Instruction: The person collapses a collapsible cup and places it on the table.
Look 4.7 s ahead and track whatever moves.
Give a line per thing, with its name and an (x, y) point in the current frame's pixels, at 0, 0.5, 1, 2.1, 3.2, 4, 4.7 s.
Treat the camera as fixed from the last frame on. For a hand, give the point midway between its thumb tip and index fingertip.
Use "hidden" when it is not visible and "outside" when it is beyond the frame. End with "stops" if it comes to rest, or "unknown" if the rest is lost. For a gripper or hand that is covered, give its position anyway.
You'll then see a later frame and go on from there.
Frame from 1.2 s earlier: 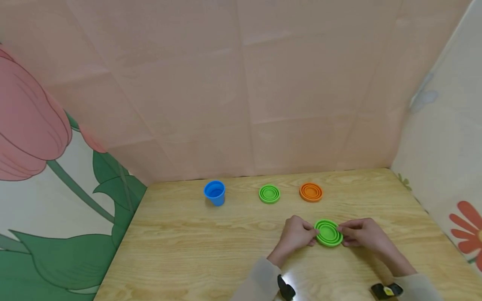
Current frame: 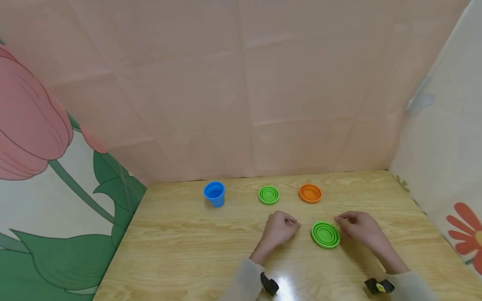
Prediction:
blue collapsible cup: (215, 194) (215, 194) (215, 194) (215, 194) (214, 195) (225, 197) (246, 208)
left hand: (309, 225) (273, 209) (225, 194) (215, 194) (218, 195) (228, 198) (249, 209)
right hand: (344, 220) (307, 205) (260, 200) (229, 193) (226, 194) (235, 197) (259, 208)

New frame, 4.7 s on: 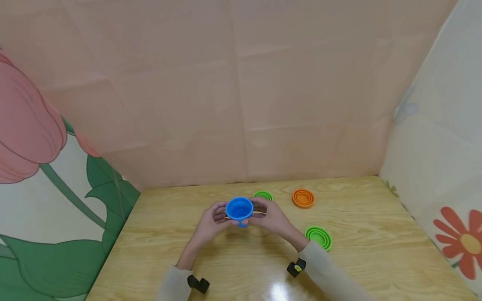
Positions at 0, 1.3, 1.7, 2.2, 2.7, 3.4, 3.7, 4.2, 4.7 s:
blue collapsible cup: (240, 212) (260, 229) (261, 232) (260, 234) stops
left hand: (243, 213) (262, 229) (261, 226) (262, 227) (259, 225) (257, 227) (256, 224) (258, 228) (260, 231)
right hand: (252, 212) (273, 229) (275, 230) (274, 230) (276, 225) (274, 228) stops

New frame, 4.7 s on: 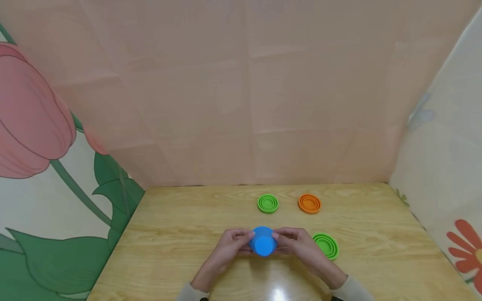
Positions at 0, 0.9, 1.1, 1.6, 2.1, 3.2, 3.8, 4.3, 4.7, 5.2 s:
blue collapsible cup: (264, 242) (265, 244) (264, 244) (266, 249) (266, 252) (262, 243) stops
left hand: (264, 236) (266, 239) (267, 238) (269, 240) (269, 246) (262, 239) stops
right hand: (280, 234) (281, 235) (280, 237) (283, 244) (282, 244) (281, 237) (283, 237) (285, 237) (280, 239) (279, 240)

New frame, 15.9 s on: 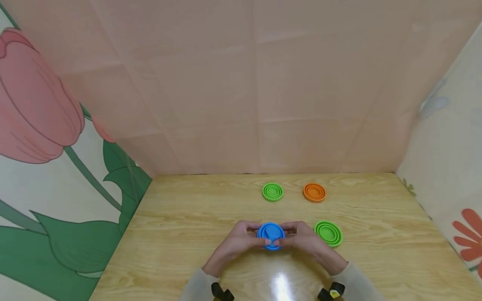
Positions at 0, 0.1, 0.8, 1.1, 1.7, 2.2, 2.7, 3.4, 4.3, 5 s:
blue collapsible cup: (271, 236) (271, 236) (270, 235) (271, 233) (271, 233) (271, 232) (272, 232) (276, 226) (270, 227) (272, 231)
left hand: (277, 235) (277, 235) (276, 235) (272, 232) (272, 231) (272, 231) (273, 231) (272, 226) (270, 223) (271, 228)
right hand: (284, 237) (284, 237) (285, 232) (288, 230) (289, 231) (289, 229) (284, 230) (290, 224) (292, 223) (291, 228)

